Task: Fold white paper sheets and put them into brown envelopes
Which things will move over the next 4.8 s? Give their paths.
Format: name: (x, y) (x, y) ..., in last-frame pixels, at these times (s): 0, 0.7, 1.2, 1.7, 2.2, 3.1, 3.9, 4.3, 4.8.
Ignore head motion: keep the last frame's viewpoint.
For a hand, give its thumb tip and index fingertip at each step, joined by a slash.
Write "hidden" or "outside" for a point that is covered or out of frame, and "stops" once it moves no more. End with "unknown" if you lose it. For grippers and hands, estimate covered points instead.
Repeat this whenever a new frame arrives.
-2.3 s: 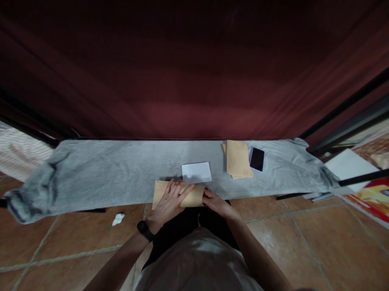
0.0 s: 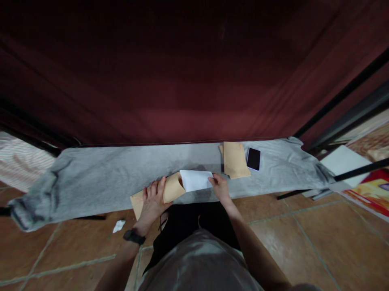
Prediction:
brown envelope: (158, 195) (172, 193) (176, 192) (177, 190) (184, 173) (190, 168) stops
left hand: (169, 200)/(164, 178) (179, 201)/(178, 177) (183, 202)/(186, 178) (184, 199)/(188, 177) (183, 185)/(180, 168) (181, 183)/(180, 175) (197, 162)/(199, 155) (197, 178)/(200, 170) (195, 198)/(198, 186)
right hand: (209, 178)/(208, 178) (201, 182)/(199, 188) (197, 188)/(195, 192) (199, 187)/(198, 186) (202, 180)/(201, 179) (201, 183)/(196, 177) (199, 185)/(194, 179) stops

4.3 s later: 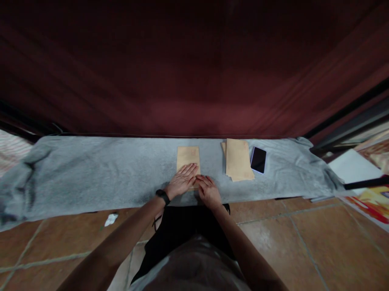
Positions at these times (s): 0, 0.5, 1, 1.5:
left hand: (196, 179)/(199, 169) (193, 202)/(196, 188) (191, 200)/(196, 191) (181, 192)/(188, 188)
right hand: (200, 187)/(193, 180) (199, 187)/(193, 181) (190, 177)/(186, 169) (194, 191)/(190, 183)

